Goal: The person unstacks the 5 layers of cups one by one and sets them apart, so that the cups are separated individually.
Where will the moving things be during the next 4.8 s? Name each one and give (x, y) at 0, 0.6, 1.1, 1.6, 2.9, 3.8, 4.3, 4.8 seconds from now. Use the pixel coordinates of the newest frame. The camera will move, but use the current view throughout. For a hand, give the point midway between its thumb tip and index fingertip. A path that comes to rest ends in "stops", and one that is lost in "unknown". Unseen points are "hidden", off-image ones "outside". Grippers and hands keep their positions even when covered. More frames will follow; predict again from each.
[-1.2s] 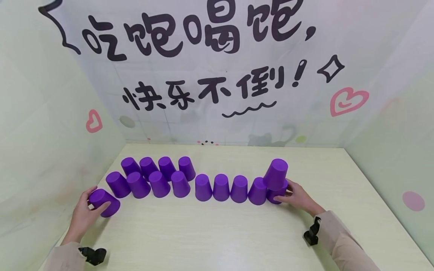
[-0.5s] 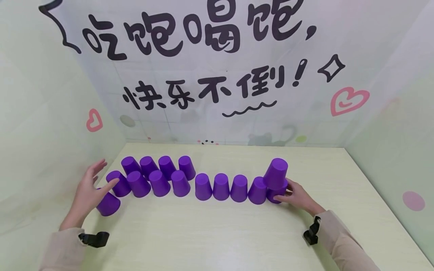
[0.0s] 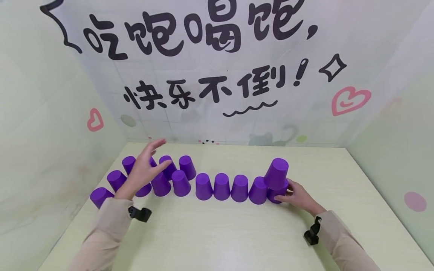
purple plastic cup: (277, 174) (277, 174) (277, 174) (277, 173) (267, 161) (196, 155) (153, 164) (126, 186)
left hand: (168, 150) (238, 148) (279, 159) (285, 167) (271, 155) (196, 148) (147, 159) (118, 183)

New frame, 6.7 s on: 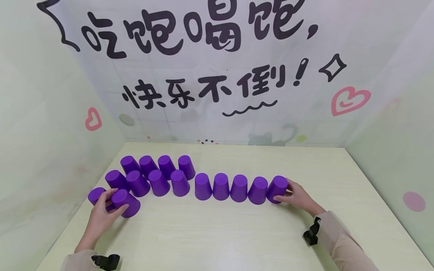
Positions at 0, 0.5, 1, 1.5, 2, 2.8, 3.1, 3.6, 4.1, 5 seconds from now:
left hand: (121, 197) (120, 197) (120, 192) (126, 180) (152, 171) (197, 171) (205, 174) (207, 178) (206, 180) (199, 181)

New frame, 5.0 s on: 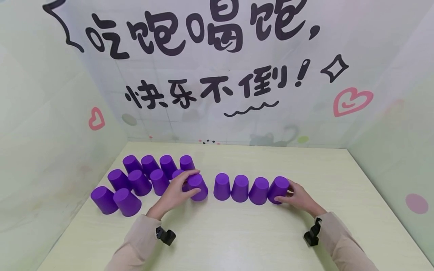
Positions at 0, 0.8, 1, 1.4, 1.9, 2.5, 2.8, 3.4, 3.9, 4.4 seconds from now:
purple plastic cup: (197, 187) (162, 196) (156, 198) (152, 202) (152, 201) (152, 201) (152, 201) (148, 196) stops
left hand: (200, 181) (163, 190) (156, 193) (153, 197) (152, 196) (151, 195) (150, 193) (167, 177) (210, 173) (226, 179)

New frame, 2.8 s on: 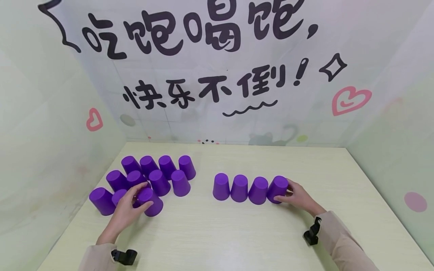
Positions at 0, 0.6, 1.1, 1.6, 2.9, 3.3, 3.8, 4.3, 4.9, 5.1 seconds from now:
purple plastic cup: (222, 187) (222, 187) (222, 187) (222, 187) (206, 189) (191, 195) (178, 200) (173, 201) stops
left hand: (149, 194) (166, 177) (209, 173) (225, 179) (210, 184) (195, 190) (181, 194) (175, 195) stops

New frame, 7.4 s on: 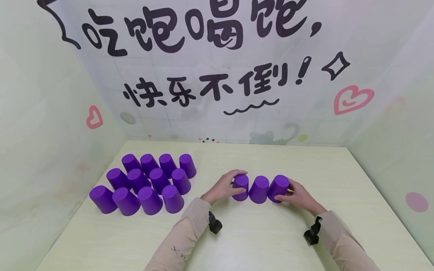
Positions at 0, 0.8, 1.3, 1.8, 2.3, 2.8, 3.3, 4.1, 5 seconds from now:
purple plastic cup: (240, 187) (217, 165) (209, 165) stops
purple plastic cup: (259, 190) (259, 190) (259, 190) (259, 190) (259, 190) (259, 190) (259, 190) (260, 189) (247, 179)
left hand: (247, 182) (221, 158) (212, 158) (210, 159) (211, 157) (222, 150) (249, 160) (266, 185) (252, 173)

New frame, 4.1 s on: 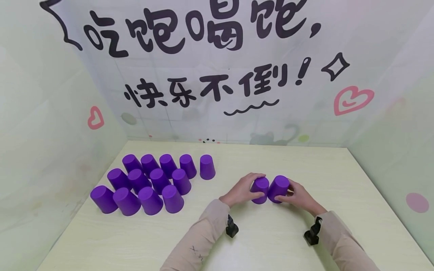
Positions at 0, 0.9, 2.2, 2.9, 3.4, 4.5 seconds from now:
purple plastic cup: (260, 190) (248, 179) (209, 181) (204, 181) stops
left hand: (266, 185) (252, 174) (211, 174) (206, 175) stops

